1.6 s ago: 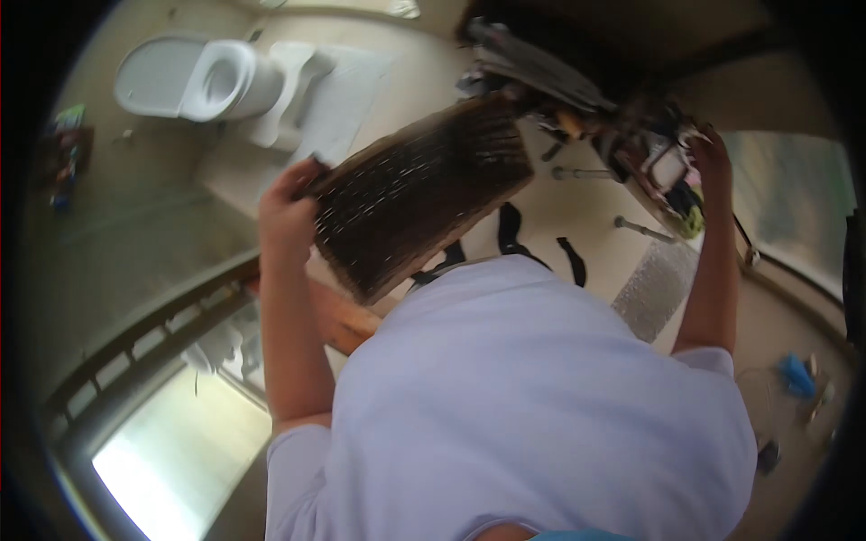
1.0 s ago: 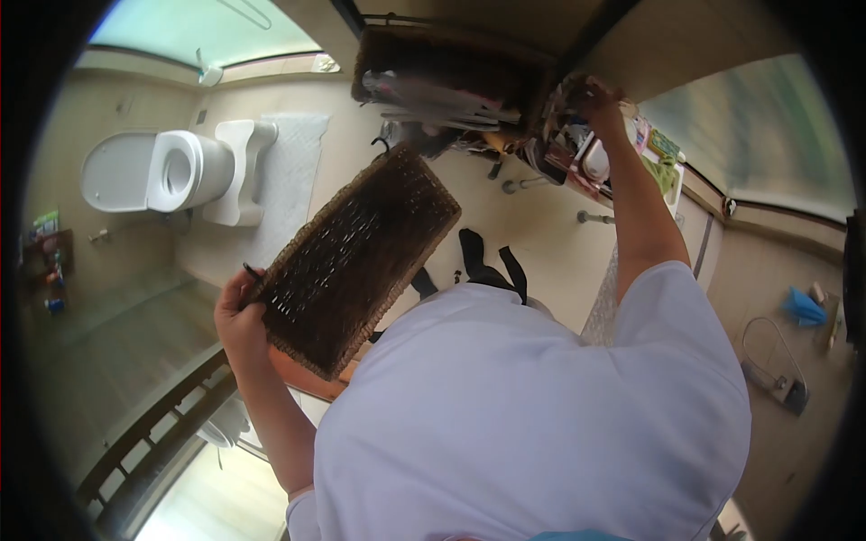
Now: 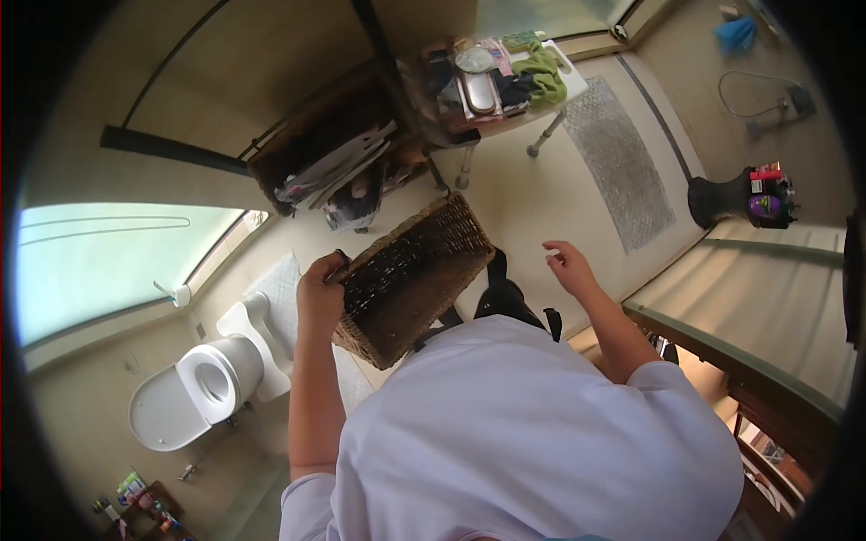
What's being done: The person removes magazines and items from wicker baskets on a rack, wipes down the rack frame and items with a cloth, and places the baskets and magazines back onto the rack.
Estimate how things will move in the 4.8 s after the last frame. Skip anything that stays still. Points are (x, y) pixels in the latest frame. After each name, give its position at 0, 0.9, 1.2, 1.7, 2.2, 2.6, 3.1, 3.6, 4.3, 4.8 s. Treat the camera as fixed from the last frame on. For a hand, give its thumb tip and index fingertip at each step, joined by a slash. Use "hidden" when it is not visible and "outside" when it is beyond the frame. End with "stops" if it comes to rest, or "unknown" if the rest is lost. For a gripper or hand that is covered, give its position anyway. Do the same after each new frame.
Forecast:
brown wicker basket with hooks: (410, 279) (586, 188) (597, 197) (589, 191) (599, 186) (611, 209) (616, 221) (613, 199) (596, 174) (597, 180)
small crumpled white wrapper: hidden hidden hidden (439, 88) (520, 63) hidden hidden hidden hidden hidden
left hand: (332, 287)/(339, 259) (519, 146)/(528, 137) (449, 87)/(440, 85) (432, 85)/(426, 85) (521, 63)/(517, 63) (517, 75)/(512, 74) (514, 84)/(509, 82) (523, 87)/(519, 81) (520, 79)/(524, 77) (523, 64)/(534, 63)
right hand: (550, 260)/(546, 246) (598, 221)/(595, 222) (612, 222)/(609, 224) (601, 217)/(598, 219) (610, 206)/(607, 210) (620, 230)/(617, 232) (625, 238)/(622, 243) (623, 218)/(620, 221) (608, 191)/(603, 193) (610, 199)/(605, 200)

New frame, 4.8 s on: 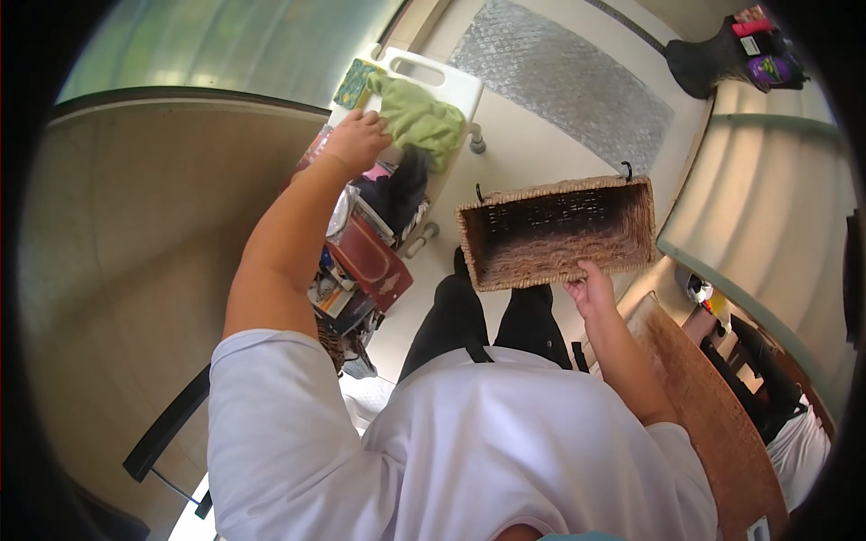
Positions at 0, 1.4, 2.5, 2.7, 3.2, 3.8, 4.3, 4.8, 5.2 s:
brown wicker basket with hooks: (558, 234) (615, 318) (426, 76) (421, 92) (420, 110) (410, 84) (358, 89) (373, 109) (373, 109)
left hand: (371, 156)/(383, 141) (584, 378)/(612, 359) (348, 398)/(327, 379) (349, 396)/(329, 377) (357, 415)/(343, 405) (344, 419)/(332, 408) (355, 431)/(343, 421) (331, 447)/(322, 442) (347, 431)/(301, 414)
right hand: (582, 261)/(578, 256) (618, 363)/(615, 357) (429, 99)/(417, 100) (436, 102)/(424, 127) (403, 147)/(425, 178) (387, 100)/(366, 98) (334, 82)/(326, 109) (300, 195)/(311, 190) (337, 409)/(299, 405)

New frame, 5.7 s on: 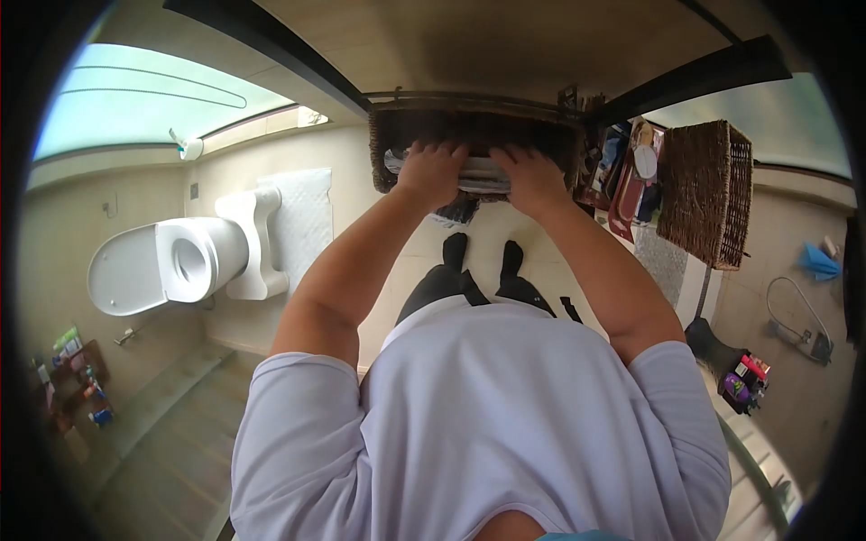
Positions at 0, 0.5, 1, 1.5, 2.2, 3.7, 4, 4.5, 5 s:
stack of magazines with pink cover: (476, 170) (499, 160) (738, 271) (745, 182) (645, 163) (678, 174) stops
orange Challenge car magazine: hidden hidden hidden hidden hidden (478, 171) (513, 181) (500, 196) (498, 223)
left hand: (451, 180)/(460, 149) (457, 171)/(464, 126) (748, 267)/(761, 195) (727, 178)/(739, 159) (585, 203)/(620, 184) (550, 177)/(550, 165) (487, 183)/(488, 176) (506, 260)/(504, 241) (421, 151)/(428, 157)
right hand: (517, 187)/(498, 152) (552, 167)/(526, 116) (798, 297)/(806, 217) (760, 206)/(766, 173) (641, 224)/(643, 209) (663, 176)/(672, 172) (547, 196)/(546, 170) (543, 199)/(550, 172) (556, 231)/(548, 184)

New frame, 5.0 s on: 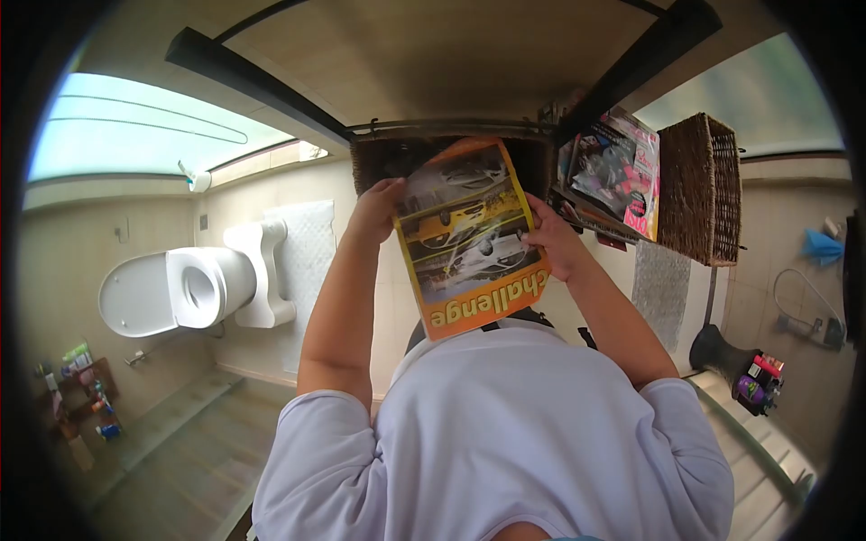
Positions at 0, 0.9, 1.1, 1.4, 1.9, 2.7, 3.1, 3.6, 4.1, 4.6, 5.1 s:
dark wicker basket with hooks: (449, 160) (449, 160) (449, 160) (449, 160) (449, 160) (453, 165) (441, 177) (431, 233) (483, 346) (557, 429) (478, 363)
orange Challenge car magazine: (470, 238) (583, 212) (591, 219) (658, 190) (612, 171) (618, 168) stops
left hand: (398, 177)/(407, 182) (512, 165)/(512, 148) (528, 160)/(522, 147) (441, 135)/(443, 132) (405, 174)/(405, 166) (374, 189)/(358, 180) (360, 200)/(355, 191) (354, 249)/(352, 223) (406, 328)/(386, 265) (464, 391)/(451, 329) (402, 342)/(388, 286)
right hand: (526, 241)/(517, 197) (636, 211)/(636, 186) (646, 218)/(643, 195) (694, 214)/(696, 199) (634, 199)/(653, 175) (537, 187)/(552, 169) (542, 196)/(553, 176) (561, 236)/(578, 209) (505, 310)/(509, 292) (473, 284)/(467, 264) (577, 305)/(577, 264)

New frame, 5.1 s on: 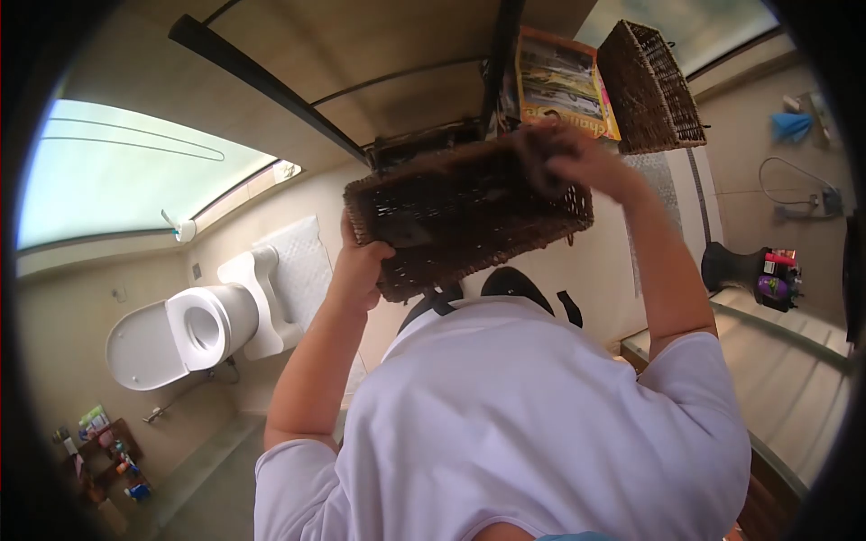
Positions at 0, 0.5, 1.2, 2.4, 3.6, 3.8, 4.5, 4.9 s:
dark wicker basket with hooks: (467, 214) (443, 178) (450, 169) (448, 168) (486, 154) (478, 158) (444, 163) (436, 162)
small dark brush: (539, 160) (566, 100) stops
grey scrap of paper: (413, 230) (413, 230) (413, 230) (413, 230) (408, 204) (407, 197) (664, 82) hidden
left hand: (394, 250)/(370, 204) (382, 247)/(342, 205) (409, 248)/(355, 207) (412, 245)/(359, 203) (395, 237)/(363, 199) (394, 240)/(362, 201) (383, 243)/(337, 208) (359, 254)/(320, 210)
right hand: (551, 165)/(536, 128) (564, 101)/(572, 84) (465, 173)/(462, 167) (455, 156)/(449, 145) (389, 212)/(379, 206) (444, 186)/(426, 178) (650, 85)/(655, 68) (551, 96)/(552, 80)

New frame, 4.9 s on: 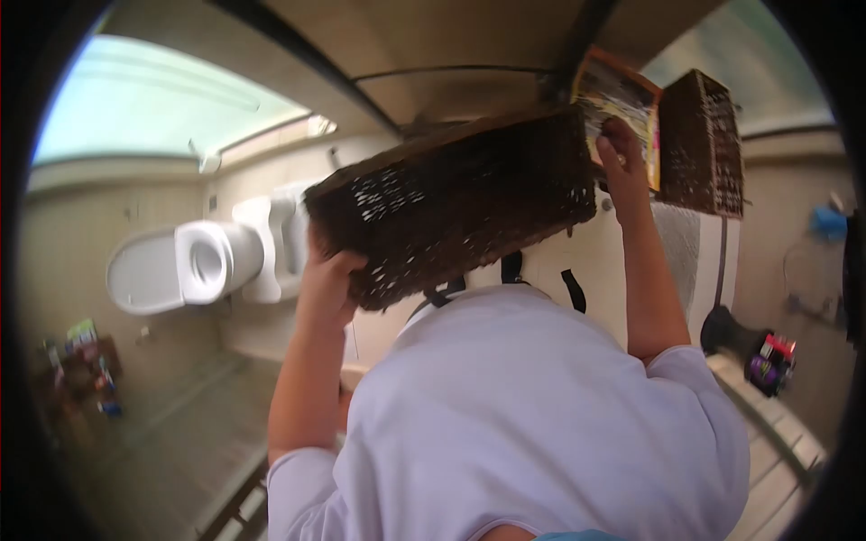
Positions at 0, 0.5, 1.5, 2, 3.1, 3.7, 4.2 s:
dark wicker basket with hooks: (453, 203) (639, 243) (792, 166) (773, 151) (811, 171) (690, 201) (557, 253)
left hand: (362, 262)/(334, 205) (522, 215)/(537, 82) (738, 60)/(727, 69) (726, 55)/(713, 53) unknown
right hand: (598, 141)/(604, 122) (765, 269)/(728, 233) (802, 236)/(821, 246) (750, 219)/(783, 218) (822, 256)/(817, 220) (750, 251)/(720, 210) (674, 238)/(621, 217)

